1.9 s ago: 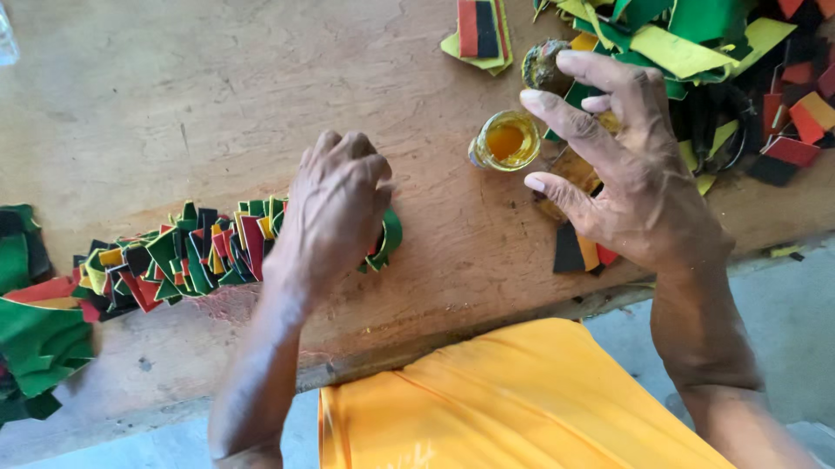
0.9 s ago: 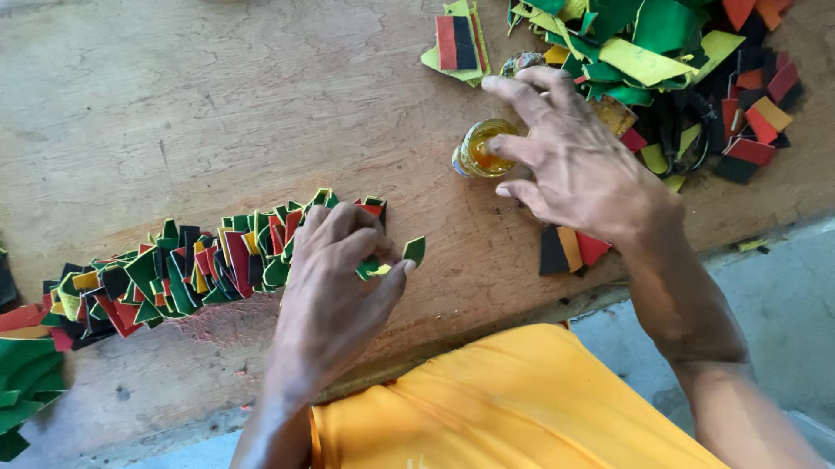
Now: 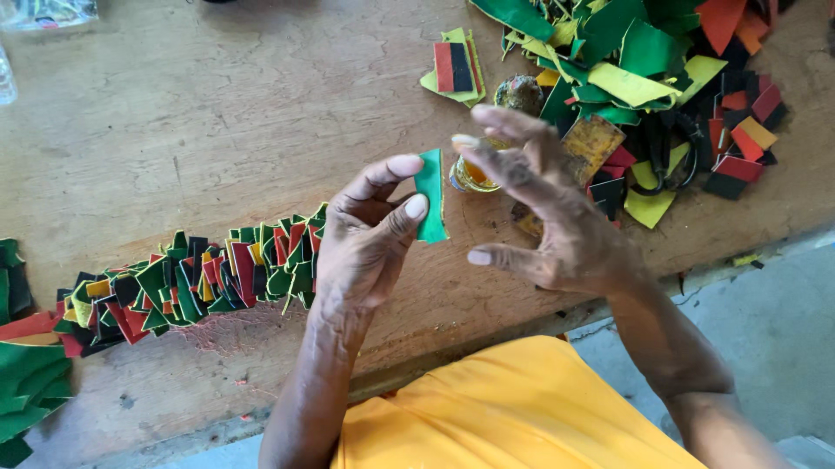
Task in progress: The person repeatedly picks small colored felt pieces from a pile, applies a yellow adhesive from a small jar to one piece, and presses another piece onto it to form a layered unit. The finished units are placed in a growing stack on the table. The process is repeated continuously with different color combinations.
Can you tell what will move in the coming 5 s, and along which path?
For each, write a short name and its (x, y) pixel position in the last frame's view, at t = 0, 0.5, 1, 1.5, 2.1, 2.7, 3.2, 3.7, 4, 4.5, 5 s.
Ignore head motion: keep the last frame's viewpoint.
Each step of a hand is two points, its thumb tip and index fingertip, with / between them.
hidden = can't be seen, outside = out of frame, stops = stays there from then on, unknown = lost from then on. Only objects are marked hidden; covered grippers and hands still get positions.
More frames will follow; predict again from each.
small green and yellow felt piece: (431, 195) (427, 192) (417, 185) (416, 178) (434, 190) (433, 94) (460, 69) (459, 73) (459, 73) (463, 75) (457, 60)
left hand: (417, 204)/(411, 163) (415, 198)/(412, 158) (406, 193)/(401, 148) (404, 187)/(397, 142) (419, 194)/(415, 150) (429, 130)/(437, 102) (451, 86)/(447, 55) (447, 94)/(447, 58) (440, 101)/(452, 61) (449, 102)/(450, 68) (452, 79)/(456, 52)
right hand: (463, 268)/(462, 147) (465, 267)/(450, 190) (459, 221)/(439, 195) (469, 235)/(442, 225) (457, 195)/(440, 174) (540, 118)/(588, 35) (555, 111)/(611, 30) (561, 114)/(609, 31) (557, 117)/(602, 43) (550, 125)/(582, 49) (568, 117)/(605, 46)

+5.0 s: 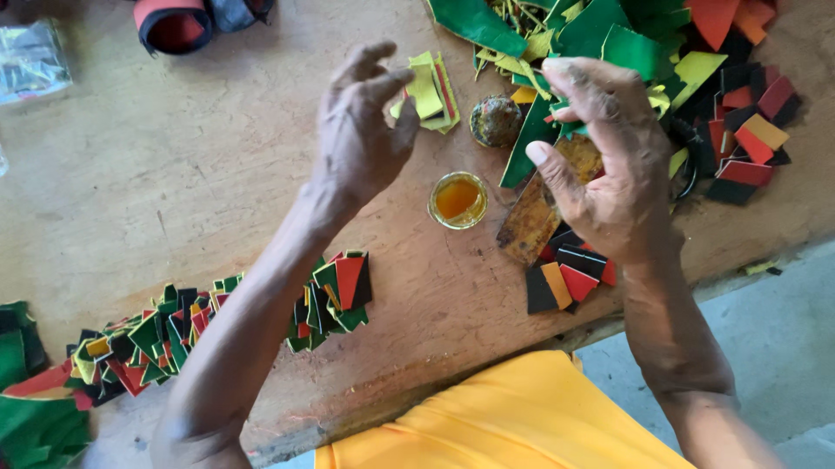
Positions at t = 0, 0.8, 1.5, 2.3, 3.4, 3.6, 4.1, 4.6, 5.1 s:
red and black felt piece: (352, 280) (352, 280) (361, 279) (380, 241) (362, 223) (376, 230) (377, 174) (402, 95) (416, 86)
left hand: (414, 98)/(415, 69) (344, 285)/(337, 245) (350, 275)/(347, 258) (380, 257)/(368, 220) (364, 236)/(355, 197) (375, 246)/(370, 204) (382, 194)/(379, 174) (403, 99)/(401, 73) (412, 90)/(411, 68)
right hand: (527, 143)/(553, 70) (476, 242)/(455, 191) (482, 246)/(469, 202) (430, 316)/(394, 208) (423, 288)/(389, 278) (420, 245)/(385, 234) (507, 91)/outside (430, 92)/outside (432, 111)/outside

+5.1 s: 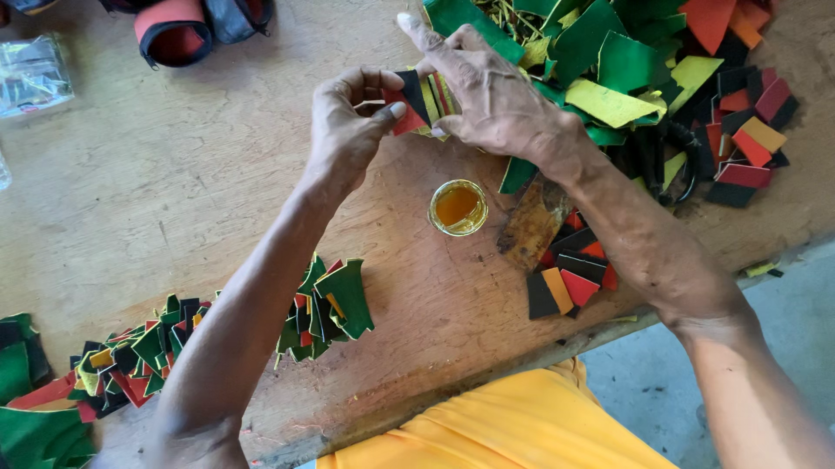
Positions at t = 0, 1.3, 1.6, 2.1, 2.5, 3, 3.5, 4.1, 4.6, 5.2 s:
red and black felt piece: (407, 103) (411, 106) (406, 110) (403, 105) (406, 101) (400, 105) (406, 114) (381, 132) stops
long notched green and yellow felt piece: (346, 298) (346, 298) (346, 298) (346, 298) (346, 298) (346, 298) (346, 298) (356, 302) (354, 316) (353, 339)
left hand: (403, 105)/(401, 84) (410, 111)/(406, 91) (408, 106)/(402, 90) (405, 111)/(405, 78) (405, 110)/(400, 77) (403, 117)/(403, 80) (401, 123)/(395, 90) (352, 287)/(340, 261) (348, 282)/(342, 280) (340, 298)/(345, 297)
right hand: (423, 127)/outside (435, 114)/outside (420, 113)/(388, 10) (423, 106)/(394, 6) (440, 54)/(414, 7) (414, 108)/(391, 17) (405, 91)/(376, 12) (471, 252)/(434, 168) (450, 269)/(420, 192) (464, 251)/(449, 209)

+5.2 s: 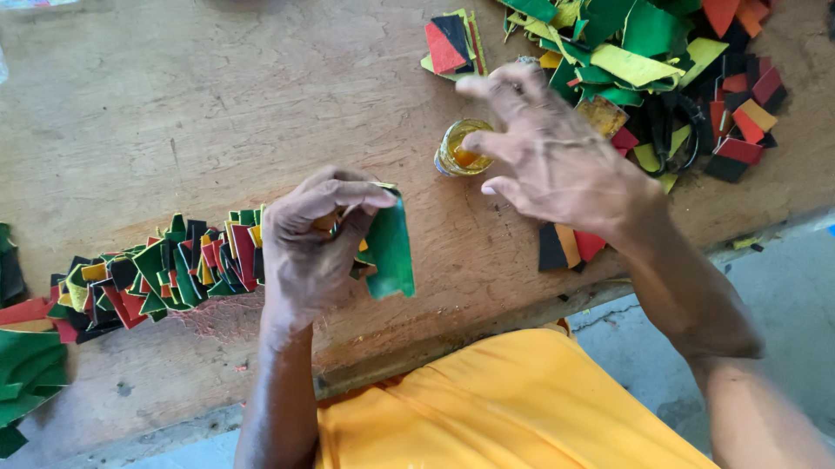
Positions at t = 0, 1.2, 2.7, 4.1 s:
long notched green and yellow felt piece: (389, 248) (405, 201) (377, 144) (409, 159)
left hand: (379, 208)/(389, 201) (401, 189)/(391, 139) (371, 131)/(355, 78) (401, 154)/(378, 147)
right hand: (490, 193)/(481, 150) (451, 245)/(416, 143) (435, 231)/(392, 232) (523, 87)/(471, 16)

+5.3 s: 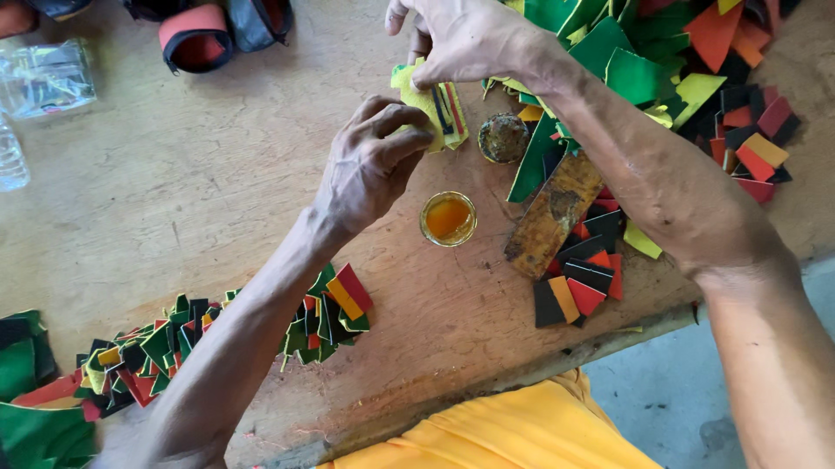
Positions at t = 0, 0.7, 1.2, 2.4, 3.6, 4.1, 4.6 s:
red and orange felt piece: (348, 292) (348, 292) (348, 292) (348, 292) (360, 266) (382, 252) (385, 251)
left hand: (437, 142)/(442, 132) (433, 147)/(440, 141) (430, 142)/(432, 128) (360, 242)/(363, 226) (366, 277)/(351, 246) (372, 262)/(368, 225) (374, 259)/(372, 220)
right hand: (416, 81)/(396, 25) (413, 90)/(392, 41) (419, 44)/(418, 39) (505, 229)/(503, 162) (475, 286)/(470, 246) (427, 341)/(381, 242) (422, 323)/(386, 249)

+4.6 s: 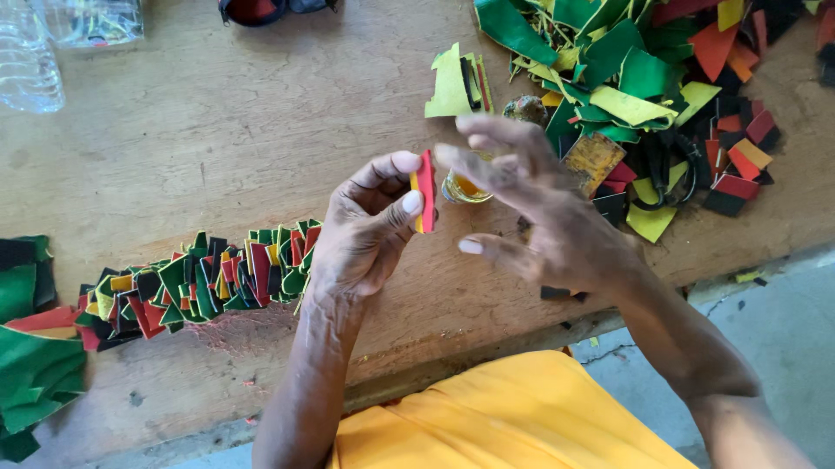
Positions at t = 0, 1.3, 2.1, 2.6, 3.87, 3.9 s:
red and orange felt piece: (423, 191) (414, 175) (437, 111) (444, 91) stops
left hand: (413, 196)/(413, 162) (409, 181)/(403, 144) (434, 138)/(433, 106) (447, 98)/(442, 73) (416, 98)/(408, 69) (404, 105)/(398, 74)
right hand: (457, 251)/(445, 161) (455, 240)/(427, 231) (533, 105)/(549, 44) (564, 100)/(594, 38) (504, 197)/(518, 139) (492, 212)/(501, 154)

